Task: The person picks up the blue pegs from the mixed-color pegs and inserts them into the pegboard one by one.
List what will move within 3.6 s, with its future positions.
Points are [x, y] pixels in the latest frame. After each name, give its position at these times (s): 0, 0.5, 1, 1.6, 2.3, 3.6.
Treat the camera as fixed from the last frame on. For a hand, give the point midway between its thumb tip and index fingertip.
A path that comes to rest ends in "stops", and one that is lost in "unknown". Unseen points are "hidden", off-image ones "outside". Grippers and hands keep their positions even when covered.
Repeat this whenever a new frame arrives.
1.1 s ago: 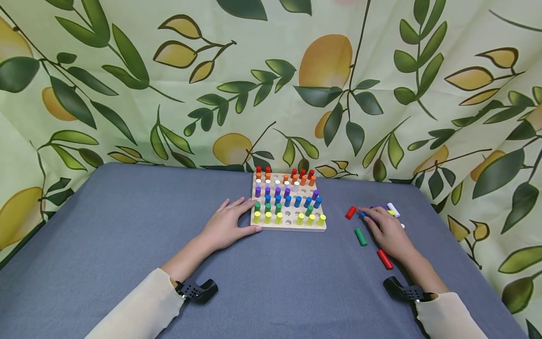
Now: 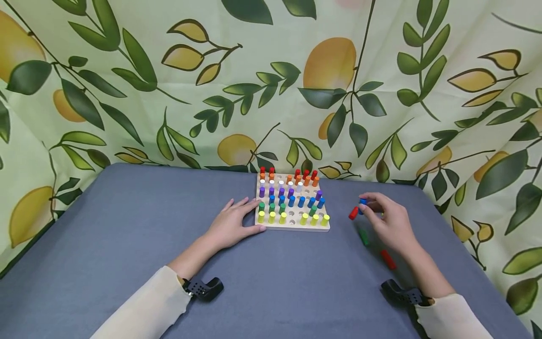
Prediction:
blue cylindrical peg: [362, 205] [334, 191] [282, 183] [263, 193] [262, 199] hidden
right hand: [364, 203] [336, 188] [283, 181] [268, 188] [264, 196] unknown

